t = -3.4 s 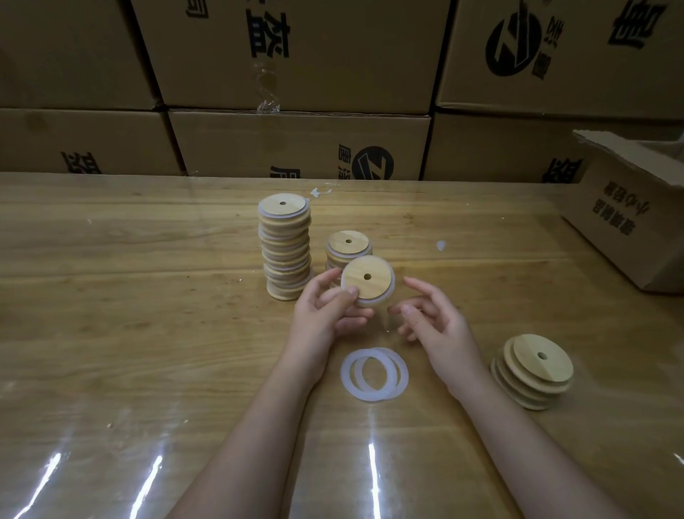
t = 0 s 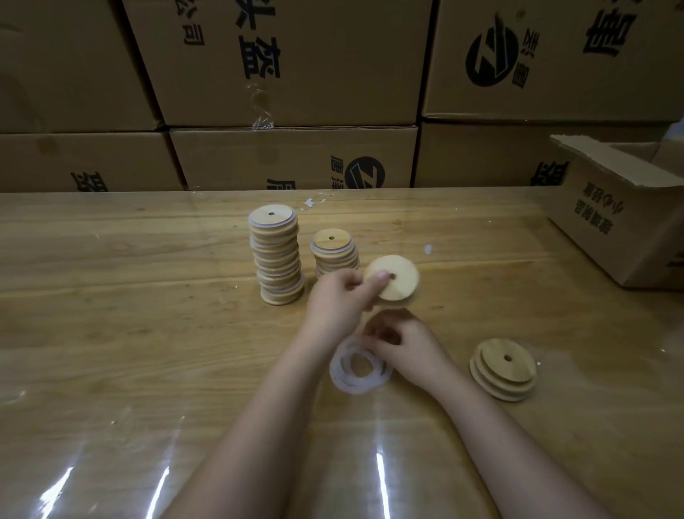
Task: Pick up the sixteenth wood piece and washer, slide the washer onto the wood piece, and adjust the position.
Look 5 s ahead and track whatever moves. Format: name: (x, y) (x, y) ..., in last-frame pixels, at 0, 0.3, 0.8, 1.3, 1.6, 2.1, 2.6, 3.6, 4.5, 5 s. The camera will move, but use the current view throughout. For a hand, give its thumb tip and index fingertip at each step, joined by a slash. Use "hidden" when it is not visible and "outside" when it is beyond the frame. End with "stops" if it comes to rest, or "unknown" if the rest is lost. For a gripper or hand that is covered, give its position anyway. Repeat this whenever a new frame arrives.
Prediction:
round wooden lid: (392, 278) (336, 299) (362, 309) (367, 313) stops
translucent white ring washer: (360, 363) (361, 358) (368, 323) (372, 321) (371, 318) stops
left hand: (385, 270)/(377, 294) (328, 297)/(330, 304) (348, 313)/(352, 300) (355, 318)/(356, 316) (356, 317)/(351, 318) (351, 308)/(350, 312) stops
right hand: (360, 338)/(362, 336) (363, 335)/(362, 337) (384, 309)/(382, 308) stops

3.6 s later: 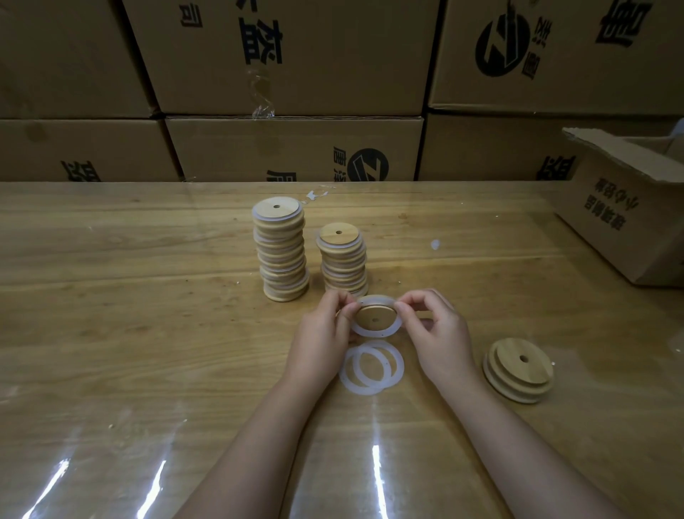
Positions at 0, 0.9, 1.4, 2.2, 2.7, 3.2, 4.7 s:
left hand: (353, 304)/(354, 310) (355, 307)/(358, 312) (357, 305)/(360, 310) (367, 314)/(362, 313) (364, 311)/(362, 310) stops

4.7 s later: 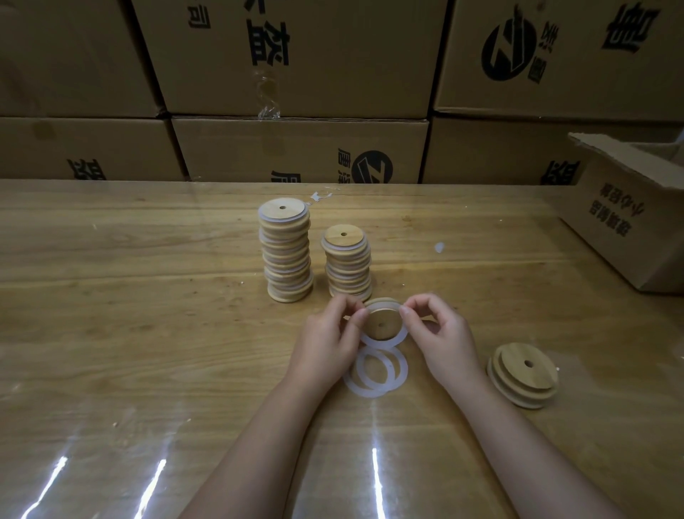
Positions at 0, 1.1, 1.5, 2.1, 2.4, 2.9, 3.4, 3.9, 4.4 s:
left hand: (364, 312)/(364, 315) (360, 306)/(359, 308) (364, 308)/(360, 311) (361, 308)/(361, 308) (365, 309)/(364, 308) (366, 308)/(364, 309) (361, 307)/(360, 315) (371, 315)/(378, 288) (363, 302)/(365, 292)

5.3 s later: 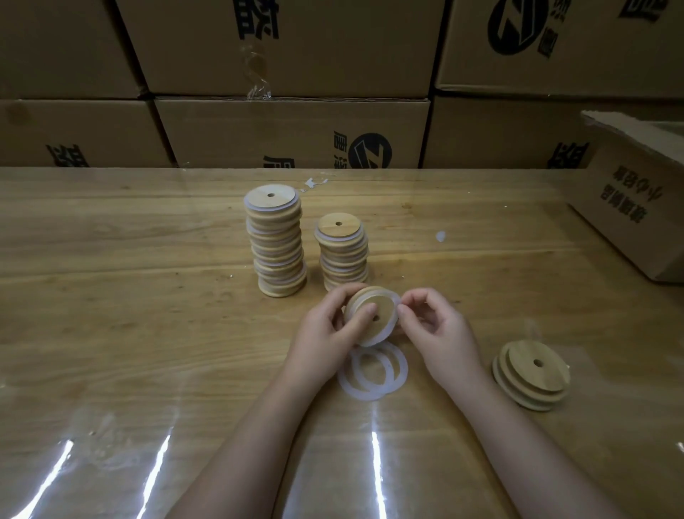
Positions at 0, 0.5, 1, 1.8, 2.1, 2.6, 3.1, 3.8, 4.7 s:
round wooden lid: (372, 315) (368, 308) (372, 300) (370, 310) (367, 303) (365, 300) (378, 297) (365, 285) (332, 261)
translucent white ring washer: (373, 318) (371, 312) (375, 305) (373, 314) (370, 307) (368, 305) (378, 299) (365, 285) (332, 261)
left hand: (375, 306)/(375, 288) (363, 300)/(366, 283) (359, 298)/(363, 285) (365, 304)/(369, 290) (359, 299)/(363, 284) (354, 295)/(362, 281) (363, 308)/(369, 283) (352, 293)/(354, 282) (324, 273)/(322, 269)

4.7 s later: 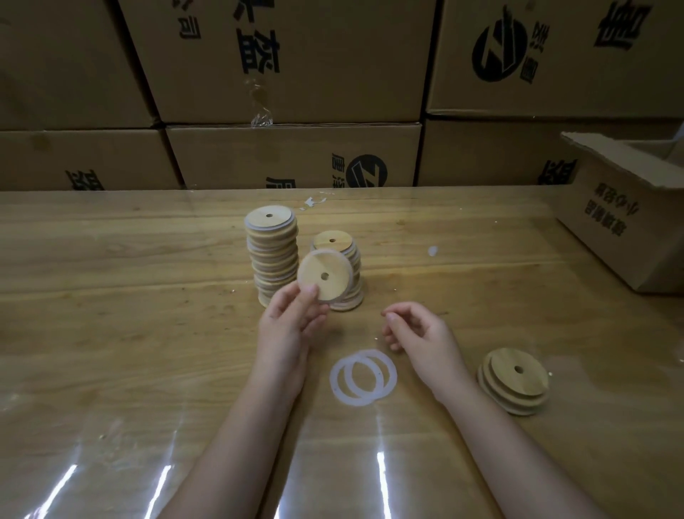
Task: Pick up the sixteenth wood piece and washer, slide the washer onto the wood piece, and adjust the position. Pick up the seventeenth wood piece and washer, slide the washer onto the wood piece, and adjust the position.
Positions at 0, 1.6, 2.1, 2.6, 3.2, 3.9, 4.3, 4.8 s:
round wooden lid: (325, 275) (334, 235) stops
round wooden lid: (517, 372) (517, 372) (516, 368) (404, 299) (358, 317) (369, 321) stops
translucent white ring washer: (325, 275) (334, 237) stops
translucent white ring washer: (371, 375) (371, 375) (371, 375) (368, 353) (365, 329) (370, 324) stops
left hand: (317, 286)/(316, 282) (505, 357)/(480, 326) (551, 378)/(489, 350) (412, 307)/(396, 281) (352, 323)/(353, 302) (359, 323)/(353, 321) (354, 316)/(352, 318) (347, 315)/(348, 321)

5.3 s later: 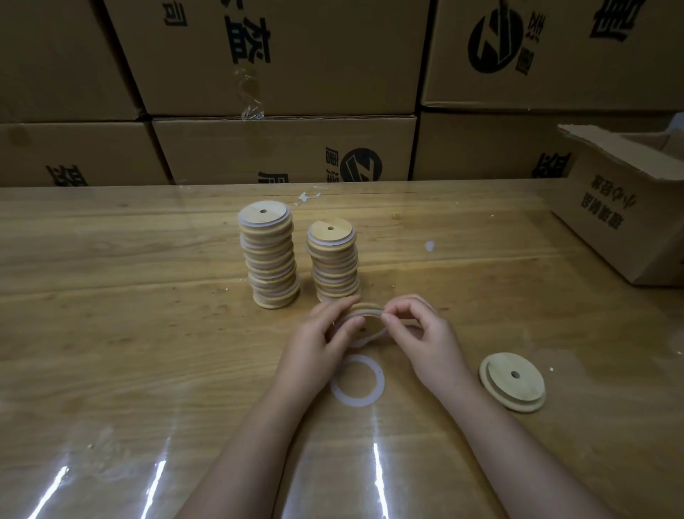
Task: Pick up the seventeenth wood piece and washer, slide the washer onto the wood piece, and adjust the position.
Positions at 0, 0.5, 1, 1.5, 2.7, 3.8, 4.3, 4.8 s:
left hand: (360, 320)/(362, 294) (349, 312)/(352, 293) (346, 311)/(350, 299) (360, 318)/(360, 297) (349, 313)/(350, 297) (358, 320)/(360, 300) (355, 318)/(354, 298) (360, 323)/(363, 302)

